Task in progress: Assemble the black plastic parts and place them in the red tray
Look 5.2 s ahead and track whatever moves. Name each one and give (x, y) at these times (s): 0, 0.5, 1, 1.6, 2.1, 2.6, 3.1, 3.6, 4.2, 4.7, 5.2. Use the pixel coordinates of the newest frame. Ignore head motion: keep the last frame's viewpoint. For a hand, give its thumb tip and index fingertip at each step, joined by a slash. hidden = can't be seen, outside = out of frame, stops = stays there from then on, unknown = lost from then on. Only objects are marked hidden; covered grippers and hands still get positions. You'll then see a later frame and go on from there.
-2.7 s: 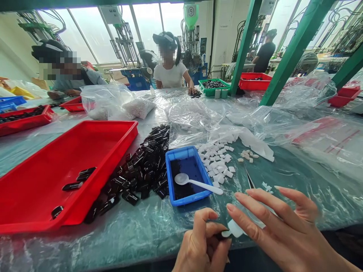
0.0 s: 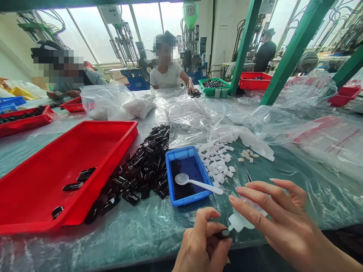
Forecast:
translucent glue bottle: (247, 214) (304, 176) stops
black plastic shell: (223, 234) (221, 229) (222, 231) (222, 230) (224, 232) (222, 232) (222, 231) (222, 231) (222, 229) stops
small beige insert: hidden hidden hidden hidden (239, 211) (226, 230) (226, 229) (226, 228) (226, 226) (226, 226) (224, 224)
left hand: (225, 239)/(220, 219) (237, 237)/(225, 227) (229, 238)/(230, 231) (228, 238)/(229, 231) (227, 237)/(229, 233) (230, 236)/(231, 239) (231, 233)/(232, 239) (229, 233)/(233, 237) (231, 233)/(232, 239) (230, 232)/(229, 237) (233, 229)/(230, 234)
right hand: (258, 207)/(232, 203) (290, 174)/(289, 166) (304, 199)/(307, 191) (234, 156)/(235, 155) (241, 210)/(244, 216) (234, 235)/(227, 242) (235, 234)/(229, 242) (236, 232)/(224, 236) (236, 231)/(227, 240) (231, 227)/(225, 234) (234, 229)/(225, 235)

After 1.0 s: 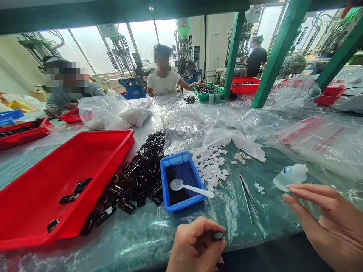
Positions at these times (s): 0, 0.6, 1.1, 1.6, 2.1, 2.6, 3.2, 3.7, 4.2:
small beige insert: hidden hidden (229, 215) (217, 234) (217, 233) (217, 232) (218, 230) stops
left hand: (223, 243)/(223, 236) (221, 242)/(223, 235) (221, 242)/(223, 238) (223, 240)/(225, 243) (224, 237)/(225, 244) (222, 238)/(226, 242) (224, 237)/(226, 244) (223, 237)/(223, 242) (225, 233)/(224, 239)
right hand: (290, 200)/(291, 191) (228, 160)/(229, 159) (232, 213)/(234, 219) (225, 239)/(217, 246) (226, 237)/(219, 246) (227, 236)/(213, 240) (227, 235)/(218, 244) (222, 231)/(217, 238) (226, 233)/(216, 239)

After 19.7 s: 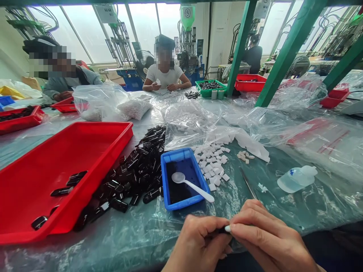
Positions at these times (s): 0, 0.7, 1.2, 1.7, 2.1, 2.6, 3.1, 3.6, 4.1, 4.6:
translucent glue bottle: (296, 179) (296, 179) (296, 179) (293, 176) (253, 208) (244, 212) (248, 213) (245, 215) (241, 214) (248, 213)
left hand: (230, 234)/(240, 249) (228, 236)/(241, 243) (228, 233)/(237, 240) (227, 234)/(234, 236) (227, 235)/(236, 240) (228, 236)/(239, 250) (228, 236)/(239, 248) (228, 236)/(237, 253) (227, 235)/(234, 257) (228, 234)/(237, 246)
right hand: (240, 229)/(232, 235) (237, 234)/(230, 240) (247, 234)/(235, 235) (280, 181)/(282, 173) (268, 198)/(245, 192) (264, 211)/(235, 201) (276, 223)/(238, 206) (270, 230)/(235, 206) (266, 223)/(231, 207) (276, 221)/(238, 208)

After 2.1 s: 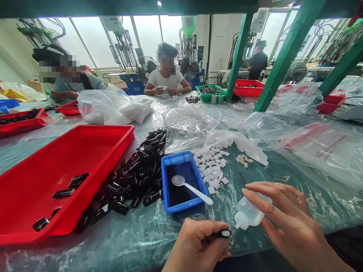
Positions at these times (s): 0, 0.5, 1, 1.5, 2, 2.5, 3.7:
translucent glue bottle: (251, 211) (242, 215) (245, 215) (242, 217) (238, 216) (245, 215) (245, 215)
left hand: (226, 238)/(235, 244) (227, 239)/(237, 254) (226, 239)/(238, 252) (227, 239)/(236, 257) (226, 238)/(233, 260) (227, 237)/(236, 250) (227, 237)/(238, 250)
right hand: (265, 201)/(243, 195) (261, 214)/(233, 204) (273, 225)/(236, 209) (267, 232)/(233, 209) (263, 225)/(229, 209) (272, 223)/(236, 210) (274, 223)/(236, 210)

